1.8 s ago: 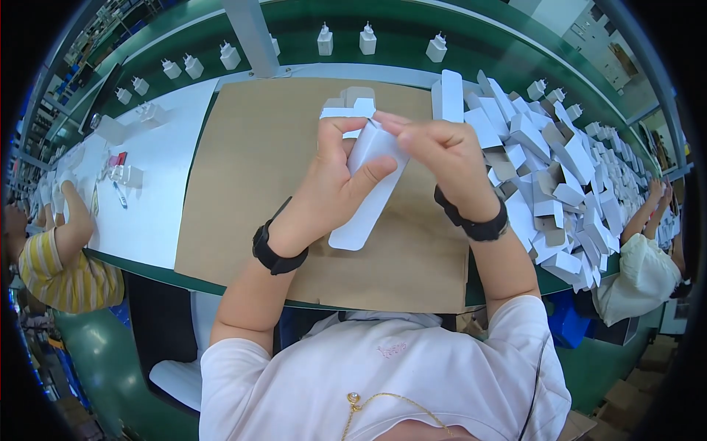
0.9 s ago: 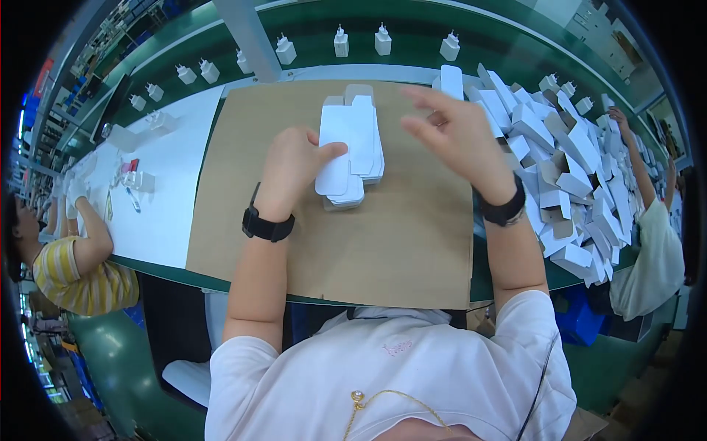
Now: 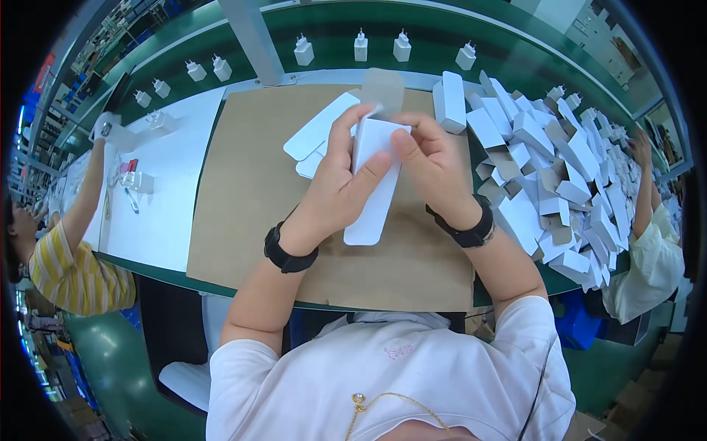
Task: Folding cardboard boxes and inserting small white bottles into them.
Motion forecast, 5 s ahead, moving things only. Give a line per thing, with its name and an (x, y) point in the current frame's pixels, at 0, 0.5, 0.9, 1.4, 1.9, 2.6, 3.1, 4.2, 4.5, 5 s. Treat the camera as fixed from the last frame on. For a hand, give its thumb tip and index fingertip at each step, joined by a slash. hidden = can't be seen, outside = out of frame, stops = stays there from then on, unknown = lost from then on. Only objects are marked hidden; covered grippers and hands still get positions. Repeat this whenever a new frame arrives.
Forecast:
white cardboard box: (324, 129) (324, 129) (324, 129) (347, 121) (388, 148) (370, 181) (372, 180) (373, 179) (376, 184) (556, 144)
left hand: (390, 155)/(368, 109) (391, 168)/(363, 124) (391, 160)/(365, 122) (343, 124)/(323, 122) (399, 183)/(376, 155) (382, 149)/(367, 114) (390, 172)/(367, 118) (388, 160)/(366, 118) (396, 173)/(373, 122) (341, 133)/(311, 108)
right hand: (396, 133)/(384, 126) (405, 135)/(391, 120) (407, 141)/(390, 124) (622, 110)/(622, 100) (390, 158)/(401, 138) (404, 141)/(394, 120) (407, 145)/(395, 130) (422, 128)/(393, 108) (417, 140)/(388, 130) (593, 111)/(592, 91)

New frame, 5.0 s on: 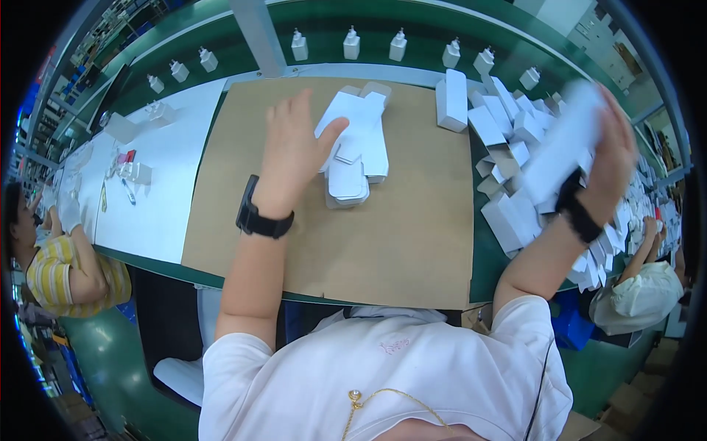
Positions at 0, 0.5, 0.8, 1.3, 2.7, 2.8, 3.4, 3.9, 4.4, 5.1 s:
white cardboard box: (351, 127) (348, 136) (340, 140) (377, 131) (362, 174) (359, 174) (385, 150) hidden hidden hidden
white cardboard box: hidden hidden hidden (306, 131) (306, 131) (306, 131) (306, 131) (350, 115) (357, 151) (352, 173)
left hand: (346, 122)/(317, 96) (340, 141)/(319, 134) (329, 139)/(311, 131) (368, 151)/(350, 149) (371, 155)/(351, 113) (373, 159)/(352, 114) (349, 133)/(321, 100) (351, 138)/(334, 138) (382, 151)/(353, 116) (371, 142)/(349, 109)
right hand: (597, 114)/(597, 95) (434, 119)/(437, 86) (403, 146)/(399, 110) (402, 136)/(403, 97) (395, 128)/(383, 98) (393, 128)/(379, 109) (455, 107)/(444, 95) (446, 100)/(444, 77) (370, 129)/(386, 114) (390, 123)/(377, 107)

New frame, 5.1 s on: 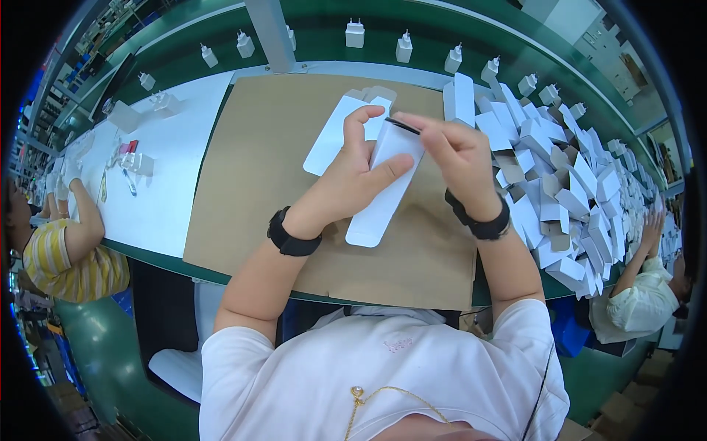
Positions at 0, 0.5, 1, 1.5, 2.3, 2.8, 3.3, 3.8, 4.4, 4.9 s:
white cardboard box: (335, 132) (335, 132) (357, 125) (403, 137) (392, 176) (389, 182) (507, 146) hidden hidden hidden
white cardboard box: hidden hidden hidden (348, 132) (348, 132) (348, 132) (348, 132) (383, 131) (412, 155) (402, 176)
left hand: (403, 151)/(378, 115) (407, 154)/(377, 111) (359, 128)/(338, 127) (401, 174)/(391, 157) (405, 158)/(382, 109) (410, 177)/(391, 115) (377, 141)/(344, 95) (373, 140)/(353, 140) (393, 138)/(363, 93) (392, 140)/(374, 108)
right hand: (425, 135)/(410, 116) (422, 143)/(406, 129) (609, 118)/(613, 105) (410, 147)/(428, 137) (434, 136)/(423, 102) (430, 137)/(415, 118) (564, 123)/(558, 106) (446, 123)/(449, 86) (411, 126)/(406, 99) (413, 135)/(410, 109)

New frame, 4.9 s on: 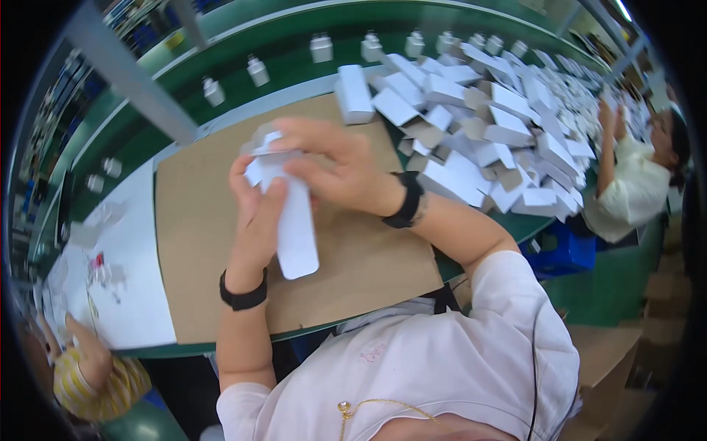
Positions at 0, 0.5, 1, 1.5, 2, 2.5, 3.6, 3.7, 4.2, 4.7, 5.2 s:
white cardboard box: (289, 209) (281, 215) (498, 62) hidden hidden hidden hidden hidden hidden hidden hidden
white cardboard box: hidden (244, 169) (271, 182) (267, 177) (295, 190) (280, 186) (284, 197) (278, 199) (502, 82) hidden hidden
white cardboard box: hidden hidden hidden hidden (220, 193) (220, 193) (220, 193) (220, 193) (254, 177) (260, 173) (276, 202)
left hand: (281, 176)/(262, 150) (300, 196)/(271, 151) (261, 171)/(230, 166) (261, 180)/(244, 185) (306, 189)/(278, 170) (307, 183)/(249, 146) (308, 199)/(261, 159) (305, 196)/(258, 158) (265, 173)/(223, 157) (264, 185)/(254, 196) (304, 184)/(271, 152)
right hand: (295, 162)/(282, 140) (307, 153)/(292, 145) (539, 38)/(538, 24) (327, 119)/(322, 90) (292, 157)/(302, 143) (284, 173)/(281, 121) (300, 164)/(283, 154) (297, 172)/(279, 159) (533, 39)/(519, 28) (311, 147)/(299, 107) (287, 169)/(290, 132)

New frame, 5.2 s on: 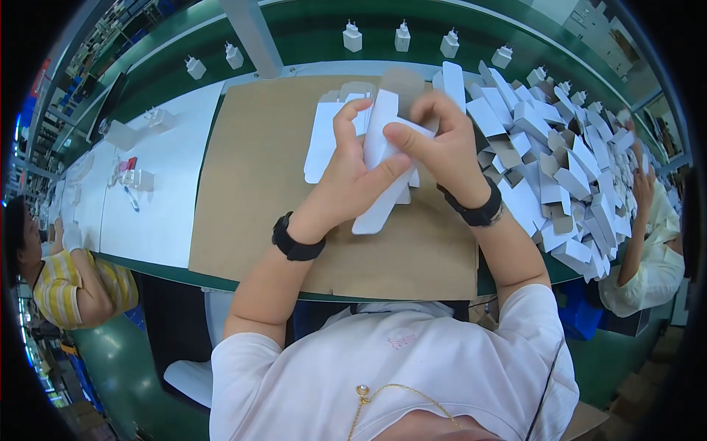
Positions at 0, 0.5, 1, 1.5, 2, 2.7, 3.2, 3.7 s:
white cardboard box: (387, 160) (387, 174) (379, 177) (568, 131) hidden hidden hidden hidden
white cardboard box: (326, 136) (326, 136) (326, 136) (326, 136) (332, 130) (387, 157) (380, 171) (373, 173)
left hand: (401, 155)/(375, 114) (393, 144)/(378, 112) (395, 163)/(369, 106) (346, 130)/(323, 114) (325, 135)/(303, 132) (401, 144)/(374, 102) (385, 136)/(368, 109) (394, 153)/(368, 110)
right hand: (389, 135)/(401, 102) (405, 120)/(392, 112) (413, 126)/(399, 114) (605, 100)/(601, 86) (416, 124)/(413, 97) (401, 125)/(400, 105) (410, 133)/(397, 113) (410, 135)/(396, 129)

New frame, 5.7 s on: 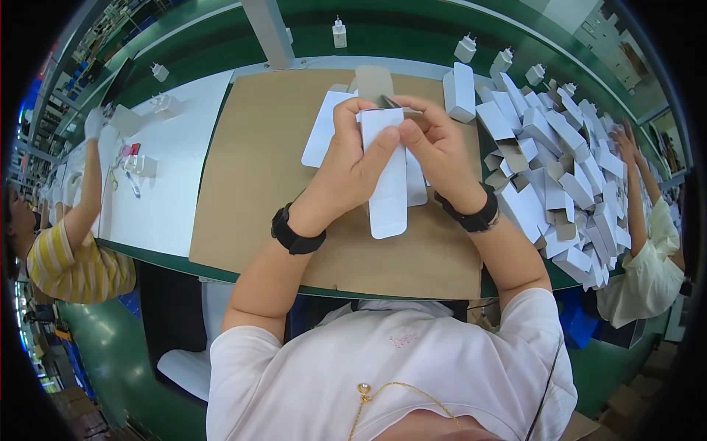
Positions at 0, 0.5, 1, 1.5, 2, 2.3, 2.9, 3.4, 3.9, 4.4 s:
white cardboard box: (384, 165) (386, 172) (383, 172) (592, 126) hidden hidden hidden hidden hidden hidden
white cardboard box: (324, 127) (324, 127) (324, 127) (347, 124) (397, 127) (400, 156) (390, 162) (392, 173) (379, 166) hidden
left hand: (393, 131)/(375, 108) (396, 133)/(373, 105) (409, 154)/(378, 106) (333, 123)/(312, 111) (401, 146)/(402, 130) (405, 162)/(401, 139) (419, 131)/(395, 102) (421, 154)/(391, 101) (397, 136)/(370, 95) (341, 121)/(319, 123)
right hand: (409, 125)/(396, 109) (419, 130)/(409, 107) (419, 131)/(405, 123) (638, 123)/(632, 114) (412, 131)/(412, 94) (407, 134)/(408, 115) (442, 115)/(422, 104) (437, 116)/(424, 98) (426, 127)/(412, 117) (581, 84)/(581, 67)

